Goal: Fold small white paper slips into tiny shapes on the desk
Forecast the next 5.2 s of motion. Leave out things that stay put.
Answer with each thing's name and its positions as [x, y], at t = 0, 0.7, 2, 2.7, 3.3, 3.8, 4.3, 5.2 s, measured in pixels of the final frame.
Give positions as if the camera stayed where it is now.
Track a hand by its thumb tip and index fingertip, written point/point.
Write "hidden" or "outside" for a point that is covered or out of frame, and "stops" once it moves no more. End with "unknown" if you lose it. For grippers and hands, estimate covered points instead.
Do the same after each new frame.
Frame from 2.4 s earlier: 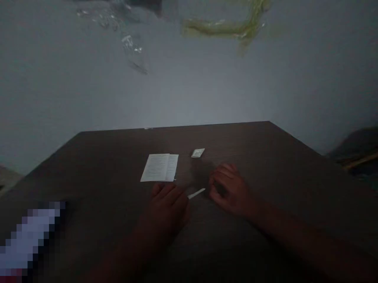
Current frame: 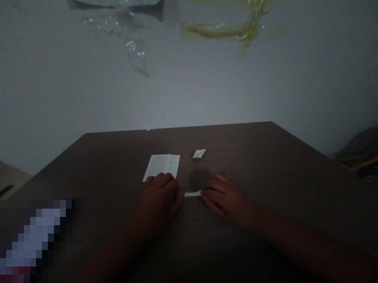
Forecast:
left hand: [175, 191]/[177, 196] [184, 194]/[190, 191] [185, 195]/[189, 197] [185, 195]/[191, 192] [186, 197]/[192, 198] [184, 198]/[190, 197] [184, 195]/[190, 191] [187, 195]/[194, 195]
right hand: [202, 195]/[202, 198] [201, 193]/[196, 188] [203, 193]/[203, 191] [203, 194]/[201, 193] [198, 198]/[195, 196] [198, 198]/[195, 197] [198, 198]/[195, 196] [195, 194]/[193, 194]

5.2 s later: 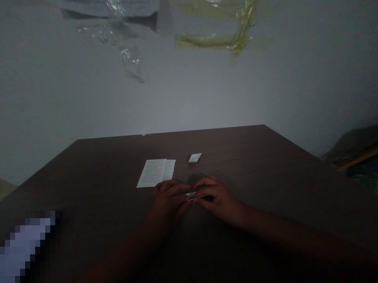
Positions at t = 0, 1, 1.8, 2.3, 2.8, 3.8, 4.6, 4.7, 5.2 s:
left hand: [184, 201]/[191, 201] [179, 198]/[185, 201] [181, 199]/[188, 200] [182, 200]/[191, 196] [182, 200]/[191, 197] [180, 199]/[188, 199] [179, 196]/[187, 196] stops
right hand: [192, 200]/[190, 200] [201, 193]/[201, 197] [203, 194]/[203, 199] [203, 196]/[204, 200] [207, 196]/[204, 201] [200, 193]/[198, 197] [201, 193]/[199, 193] stops

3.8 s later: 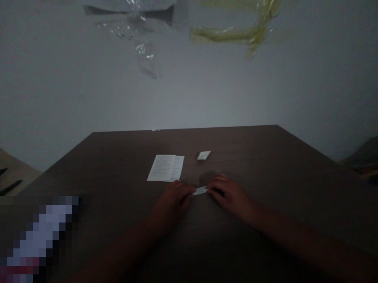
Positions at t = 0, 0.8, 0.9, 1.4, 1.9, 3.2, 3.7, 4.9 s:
small white folded paper slip: [200, 190] [200, 189] [199, 189] [198, 193] [196, 195] [199, 199] [201, 189] [201, 186]
left hand: [188, 195]/[196, 196] [188, 192]/[195, 192] [188, 192]/[194, 191] [189, 197]/[196, 192] [194, 198]/[195, 202] [195, 203]/[200, 206] [188, 193]/[191, 193] [189, 192]/[192, 194]
right hand: [208, 191]/[206, 194] [209, 191]/[207, 191] [208, 191]/[207, 191] [210, 191]/[208, 189] [207, 196]/[206, 197] [207, 201]/[203, 202] [210, 192]/[209, 195] [210, 188]/[209, 190]

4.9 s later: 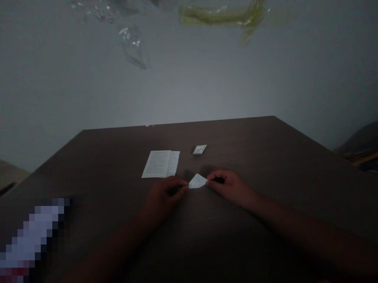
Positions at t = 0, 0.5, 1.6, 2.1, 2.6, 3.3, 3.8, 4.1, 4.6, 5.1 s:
small white folded paper slip: [197, 182] [198, 183] [196, 188] [196, 187] [196, 191] [195, 186] [197, 188] [195, 185] [196, 190] [197, 191]
left hand: [185, 188]/[188, 190] [186, 190]/[188, 192] [184, 190]/[190, 194] [185, 191]/[191, 194] [185, 193]/[190, 198] [184, 191]/[187, 191] [184, 194]/[185, 199] [185, 191]/[186, 192] [190, 201]/[197, 185] [195, 200]/[194, 189]
right hand: [207, 183]/[205, 185] [207, 182]/[206, 186] [205, 190]/[202, 191] [205, 189]/[202, 193] [205, 191]/[203, 194] [205, 188]/[201, 189] [207, 188]/[206, 192] [204, 186]/[203, 181] [203, 187]/[200, 187] [198, 203]/[196, 187]

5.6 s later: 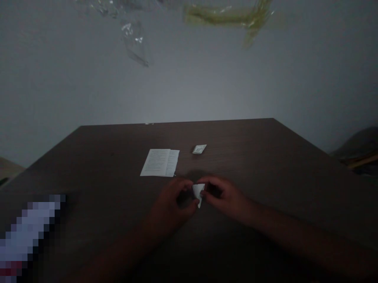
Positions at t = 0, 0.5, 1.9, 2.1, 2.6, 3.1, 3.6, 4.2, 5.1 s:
left hand: [193, 201]/[194, 188] [194, 204]/[199, 189] [193, 199]/[195, 195] [192, 194]/[191, 197] [188, 195]/[194, 187] [186, 201]/[192, 203] [193, 211]/[196, 209] [188, 212]/[191, 213] [183, 214]/[198, 214]
right hand: [199, 194]/[195, 189] [201, 197]/[201, 193] [200, 196]/[197, 182] [200, 186]/[200, 183] [201, 186]/[200, 188] [200, 195]/[201, 198] [204, 204]/[201, 201] [203, 204]/[198, 196] [198, 207]/[191, 190]

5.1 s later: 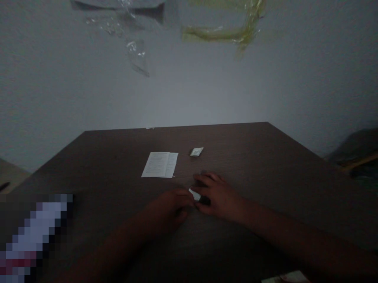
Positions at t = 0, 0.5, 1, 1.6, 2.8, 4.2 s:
left hand: [182, 212]/[196, 212] [181, 197]/[190, 199] [189, 206]/[193, 197] [174, 202]/[188, 201] [185, 196]/[188, 199] [187, 192]/[185, 197]
right hand: [196, 206]/[190, 191] [196, 199]/[190, 191] [196, 204]/[190, 192] [198, 200]/[196, 200] [195, 197]/[195, 199] [197, 190]/[201, 192]

